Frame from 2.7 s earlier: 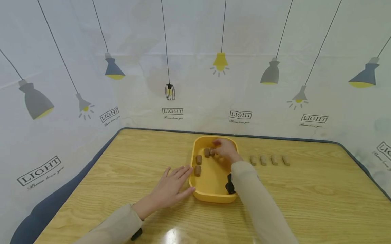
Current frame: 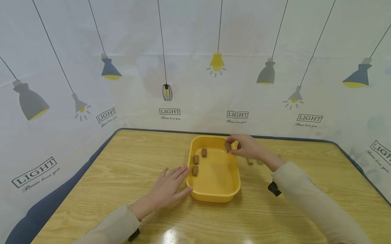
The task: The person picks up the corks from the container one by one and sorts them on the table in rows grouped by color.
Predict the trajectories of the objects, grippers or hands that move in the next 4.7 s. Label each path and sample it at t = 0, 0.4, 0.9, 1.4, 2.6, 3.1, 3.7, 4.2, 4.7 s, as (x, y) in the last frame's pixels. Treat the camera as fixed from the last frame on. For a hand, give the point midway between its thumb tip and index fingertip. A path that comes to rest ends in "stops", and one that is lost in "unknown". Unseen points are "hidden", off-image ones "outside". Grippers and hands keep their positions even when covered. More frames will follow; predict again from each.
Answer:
dark brown cork: (228, 147) (239, 152) (249, 163) (252, 171) (253, 175) stops
right hand: (226, 146) (237, 150) (246, 161) (249, 168) (251, 171) (239, 151) (215, 136) (206, 134) (203, 140)

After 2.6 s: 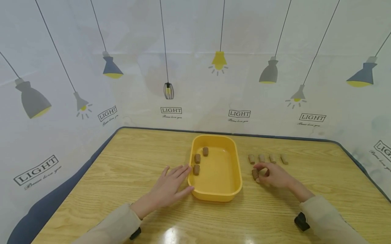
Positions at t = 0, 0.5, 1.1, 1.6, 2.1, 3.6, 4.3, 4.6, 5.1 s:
dark brown cork: (206, 151) (206, 151) (206, 151) (206, 151) (206, 151) (209, 147) (216, 139) (222, 145) (233, 154)
right hand: (253, 170) (241, 150) (217, 135) (208, 133) (204, 139) (209, 147) (215, 140) (221, 145) (230, 153)

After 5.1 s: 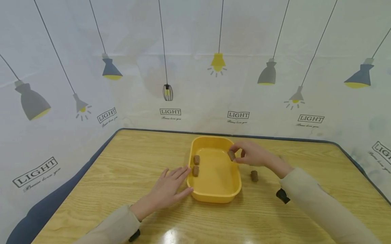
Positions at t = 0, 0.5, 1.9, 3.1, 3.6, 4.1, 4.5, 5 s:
dark brown cork: (232, 155) (250, 165) (265, 176) stops
right hand: (229, 155) (247, 163) (262, 172) (249, 151) (221, 140) (206, 138) (202, 142) (198, 153)

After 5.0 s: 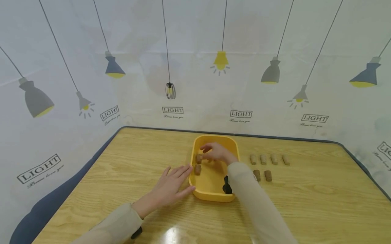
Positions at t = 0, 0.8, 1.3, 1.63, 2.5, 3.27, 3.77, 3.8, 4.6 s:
dark brown cork: (199, 159) (199, 158) (206, 150) (209, 143) (231, 148) (264, 163) (277, 173) (278, 173) (280, 176)
right hand: (201, 151) (199, 156) (206, 149) (208, 143) (229, 148) (259, 161) (272, 169) (273, 169) (276, 173)

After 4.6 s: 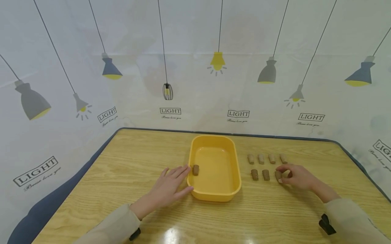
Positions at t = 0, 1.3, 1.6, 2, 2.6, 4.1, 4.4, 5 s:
dark brown cork: (195, 170) (195, 170) (195, 170) (195, 170) (195, 170) (202, 161) (203, 152) (221, 149)
right hand: (274, 172) (241, 143) (220, 137) (208, 138) (197, 152) (203, 160) (204, 153) (220, 150)

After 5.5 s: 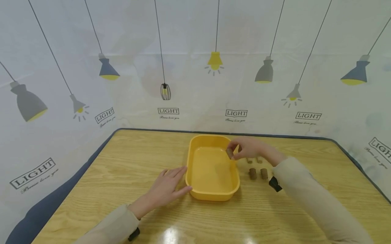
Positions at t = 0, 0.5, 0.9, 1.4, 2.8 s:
dark brown cork: (230, 153) (243, 156) (261, 161) (282, 169) hidden
right hand: (229, 154) (241, 156) (258, 159) (276, 167) unknown

